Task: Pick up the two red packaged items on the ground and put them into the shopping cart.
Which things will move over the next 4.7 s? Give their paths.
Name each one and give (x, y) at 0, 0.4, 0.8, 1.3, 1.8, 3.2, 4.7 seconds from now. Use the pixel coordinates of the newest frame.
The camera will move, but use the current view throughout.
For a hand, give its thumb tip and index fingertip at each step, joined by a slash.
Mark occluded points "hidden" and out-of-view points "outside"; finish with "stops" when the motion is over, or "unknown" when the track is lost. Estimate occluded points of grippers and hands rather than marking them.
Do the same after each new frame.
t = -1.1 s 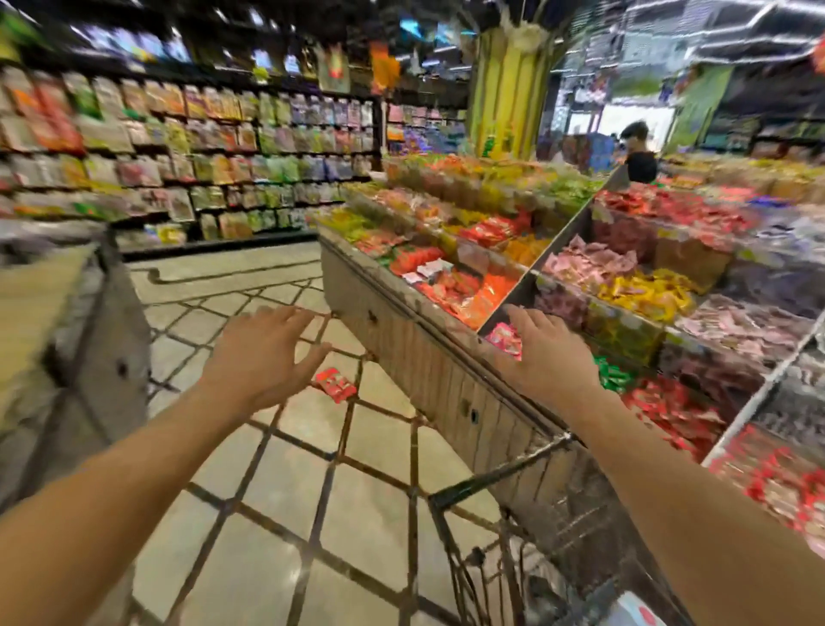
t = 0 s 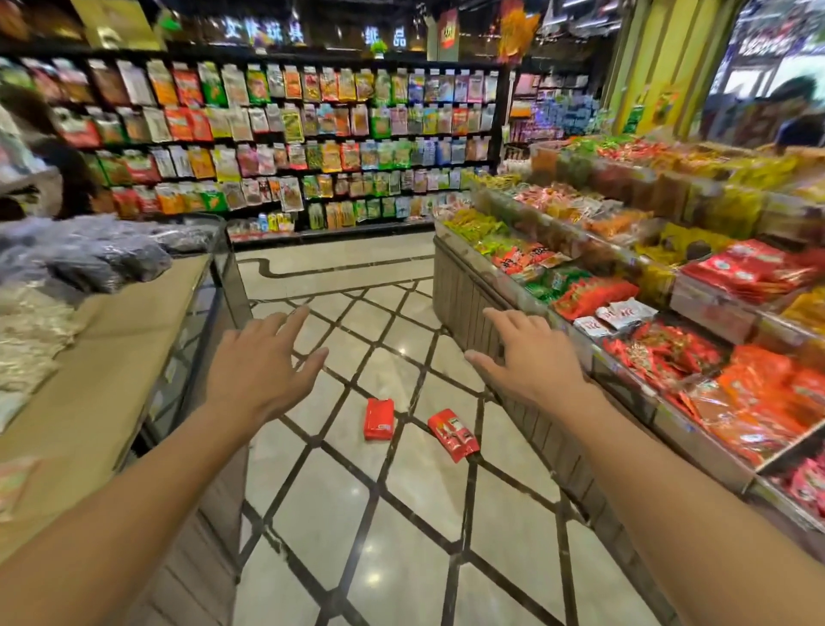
red packet with barcode: (379, 419) (379, 419) (379, 419) (379, 419) (379, 419) (389, 418) (459, 232)
red packet with cartoon print: (454, 435) (454, 435) (454, 435) (454, 435) (454, 435) (434, 424) (517, 258)
left hand: (324, 345)/(302, 305) (345, 287)/(333, 267) (362, 260)/(353, 247) (397, 278)/(389, 273) (402, 362)/(397, 360) (396, 403)/(388, 393) (469, 218)/(463, 208)
right hand: (466, 349)/(487, 305) (431, 293)/(449, 270) (431, 267)/(447, 251) (440, 284)/(450, 275) (435, 371)/(444, 372) (432, 407)/(443, 400) (521, 224)/(540, 244)

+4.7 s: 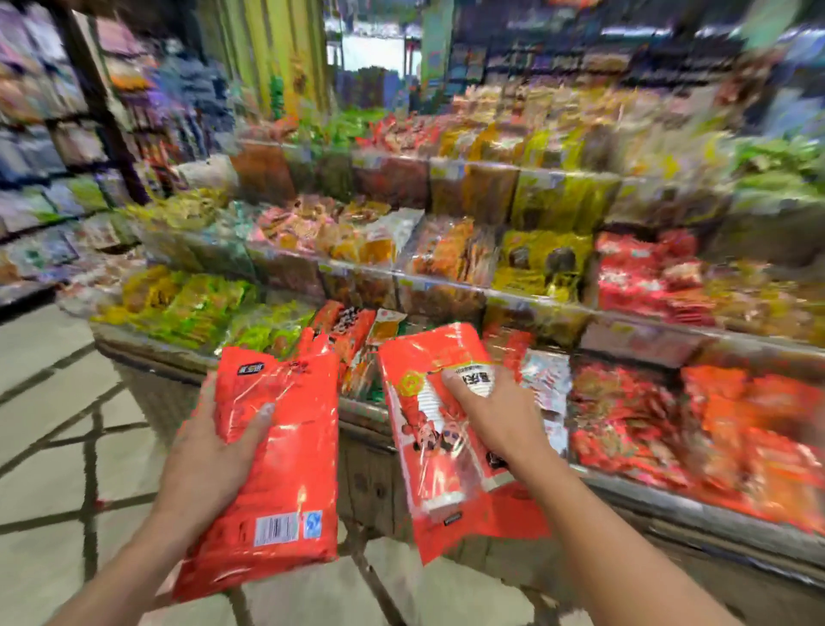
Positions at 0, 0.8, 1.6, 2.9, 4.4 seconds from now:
red packet with barcode: (271, 465) outside hidden hidden outside
red packet with cartoon print: (454, 436) outside hidden hidden outside
left hand: (278, 408)/(227, 370) outside unknown

